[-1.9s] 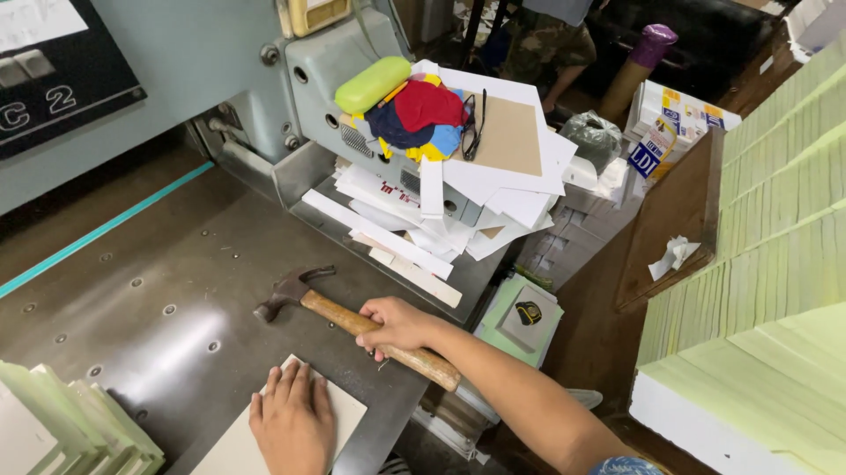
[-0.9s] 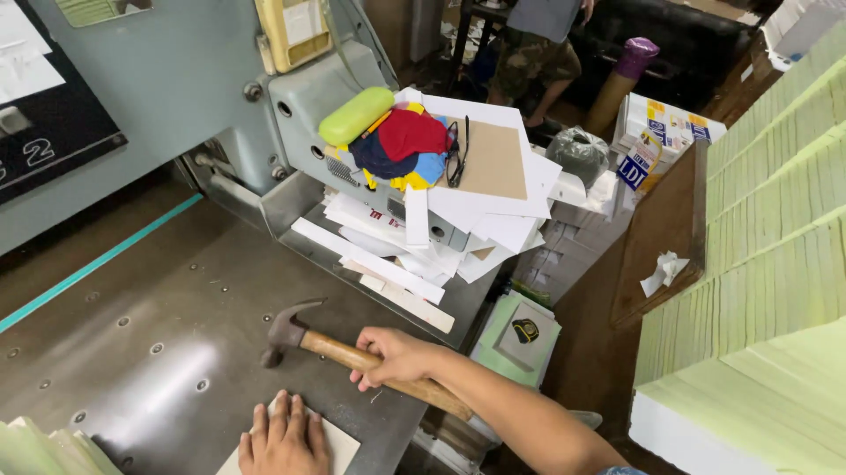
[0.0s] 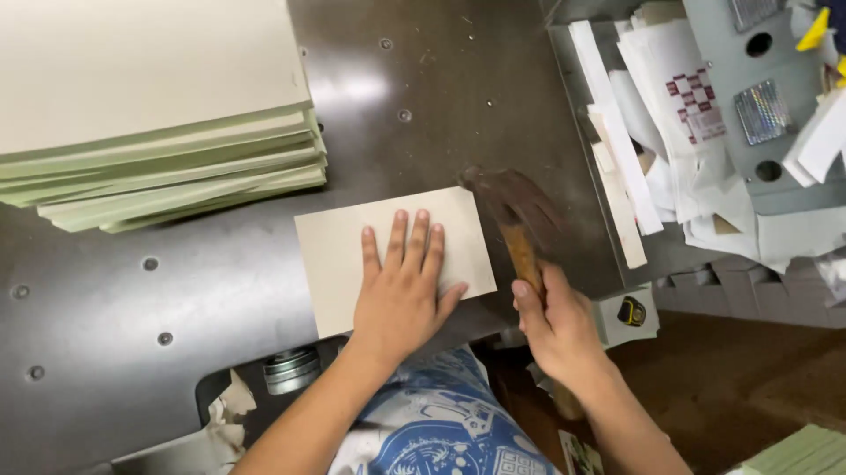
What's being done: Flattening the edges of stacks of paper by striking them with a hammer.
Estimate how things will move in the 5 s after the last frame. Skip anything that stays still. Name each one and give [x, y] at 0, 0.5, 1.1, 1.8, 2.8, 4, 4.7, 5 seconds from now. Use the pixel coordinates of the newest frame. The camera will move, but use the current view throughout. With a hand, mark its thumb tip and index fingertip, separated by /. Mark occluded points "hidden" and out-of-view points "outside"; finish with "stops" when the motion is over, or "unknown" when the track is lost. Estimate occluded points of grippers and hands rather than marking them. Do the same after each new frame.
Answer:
claw hammer with wooden handle: [529, 268] [520, 257] [553, 275] [537, 296] [548, 325] hidden [573, 227] [570, 232]
green paper pad with beige cover: [394, 261] [394, 247] [394, 241] [393, 241] [397, 239] outside outside outside
green paper pad with beige cover: hidden hidden hidden hidden hidden hidden outside [170, 270]
left hand: [462, 280]/[435, 220] [461, 272]/[434, 211] [461, 269]/[433, 208] [462, 268]/[435, 207] [463, 271]/[434, 215] outside unknown
right hand: [515, 278]/[524, 268] [516, 258]/[528, 270] [530, 292]/[537, 294] [534, 309]/[539, 309] [540, 348]/[546, 355] unknown

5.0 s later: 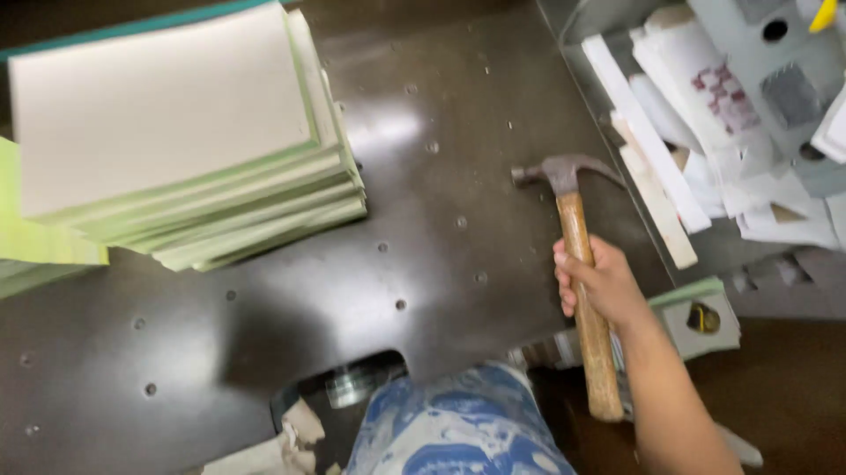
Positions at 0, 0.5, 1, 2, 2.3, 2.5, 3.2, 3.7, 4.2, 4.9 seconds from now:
claw hammer with wooden handle: [583, 270] [577, 288] [562, 313] [603, 365] [606, 341] [568, 338] [579, 377] [590, 347] [608, 285] [566, 224]
green paper pad with beige cover: [234, 314] [421, 296] [424, 285] [432, 291] [431, 289] [429, 288] [430, 282] [424, 275] [280, 311] [150, 152]
right hand: [556, 253]/[556, 249] [564, 271]/[558, 276] [566, 327]/[573, 324] [576, 371]/[581, 362] [575, 359]/[581, 367] [566, 357]/[575, 355] [578, 396]/[587, 395] [576, 367]/[581, 370] [587, 299]/[586, 298] [545, 255]/[548, 252]

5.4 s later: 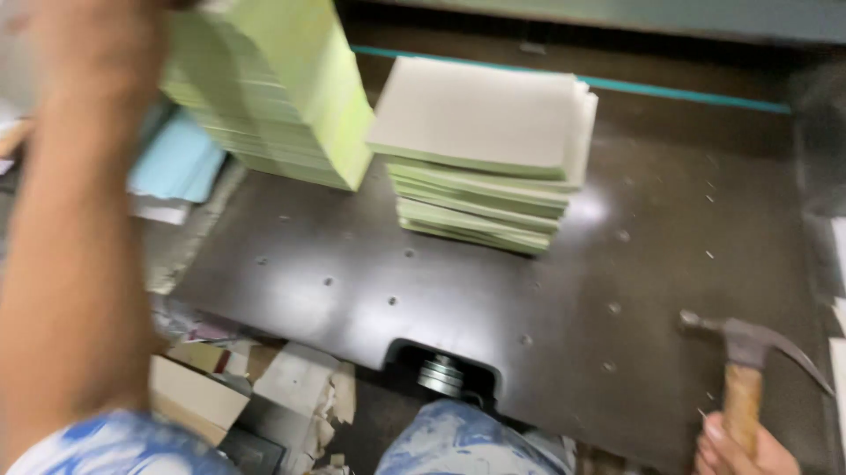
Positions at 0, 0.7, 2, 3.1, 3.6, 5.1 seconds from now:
claw hammer with wooden handle: [742, 402] [751, 455] [727, 442] outside outside [737, 405]
green paper pad with beige cover: [343, 142] [544, 316] [588, 343] [590, 344] [585, 340] [470, 107]
left hand: outside/[148, 1] [572, 409]/[581, 379] [653, 409]/[644, 340] [656, 406]/[647, 336] [655, 400]/[644, 331] [483, 187]/[474, 116]
right hand: [705, 426]/[709, 430] [723, 432]/[723, 432] [703, 438]/[709, 454] outside outside [705, 417]/[709, 414]

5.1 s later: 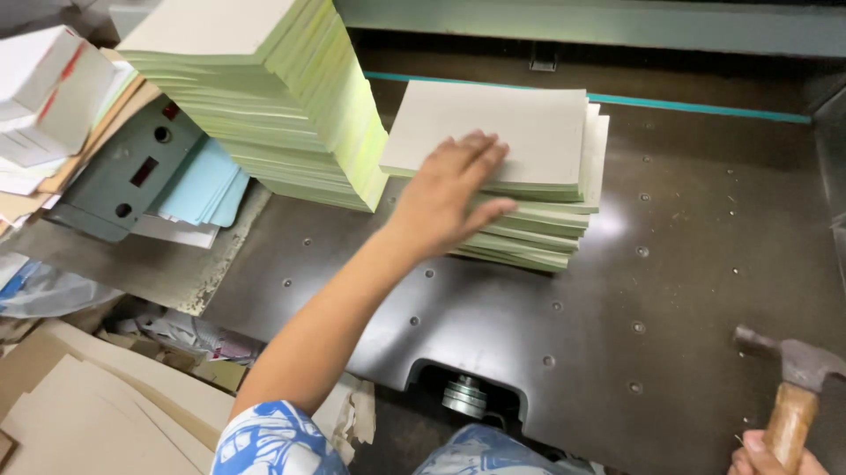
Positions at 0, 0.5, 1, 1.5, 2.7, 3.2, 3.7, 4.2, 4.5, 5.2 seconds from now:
claw hammer with wooden handle: [789, 420] [785, 424] [781, 430] [775, 437] [743, 431] [742, 461] [757, 474] outside outside [786, 469]
green paper pad with beige cover: [214, 22] [207, 13] [181, 54] [572, 335] [613, 332] [614, 333] [614, 331] [605, 327] [603, 328] [576, 364]
left hand: [506, 196]/[495, 136] [259, 53]/[233, 29] [115, 94]/[130, 86] [644, 441]/[623, 407] [665, 398]/[664, 344] [663, 394]/[666, 344] [664, 392]/[666, 340] [666, 381]/[660, 330] [664, 381]/[659, 328] [584, 446]/[619, 378]

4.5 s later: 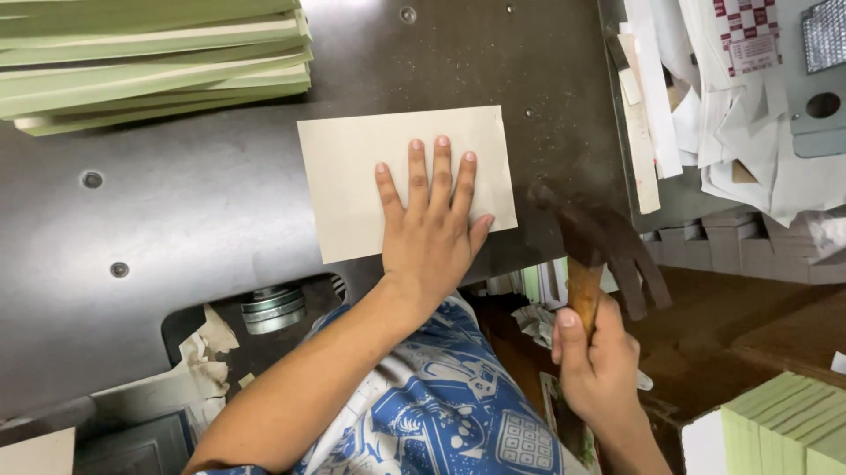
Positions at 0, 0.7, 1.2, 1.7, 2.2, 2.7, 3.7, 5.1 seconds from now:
claw hammer with wooden handle: [583, 293] [592, 244] [583, 209] [575, 178] [569, 156] [586, 237] [574, 245] [579, 260]
green paper pad with beige cover: [407, 182] [394, 244] hidden outside outside outside hidden hidden
green paper pad with beige cover: hidden hidden hidden hidden hidden outside [429, 217] [414, 209]
left hand: [487, 216]/[467, 154] [434, 328]/[445, 242] unknown
right hand: [558, 306]/[561, 294] [580, 246]/[569, 230] [568, 214]/[557, 199] unknown

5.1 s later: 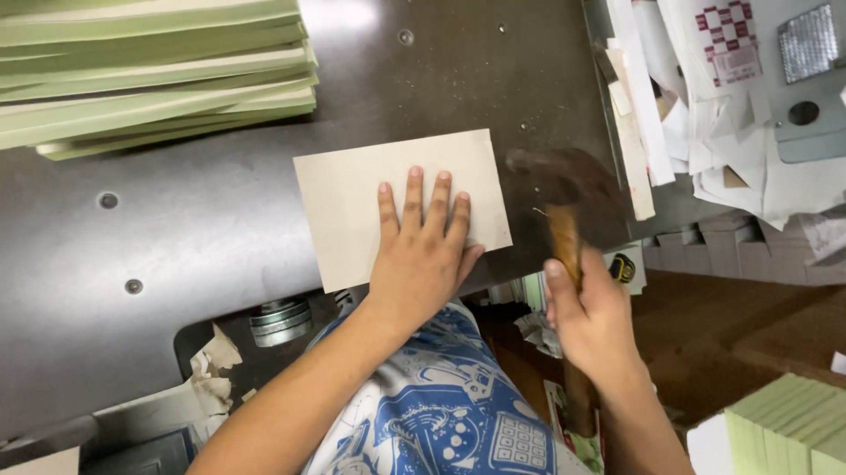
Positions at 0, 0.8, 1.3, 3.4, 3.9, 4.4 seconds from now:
claw hammer with wooden handle: [566, 253] [542, 253] [547, 282] hidden hidden hidden
green paper pad with beige cover: [402, 208] [397, 205] [384, 194] outside outside outside
right hand: [547, 267]/[553, 259] [538, 270]/[541, 271] [541, 306]/[549, 284] unknown

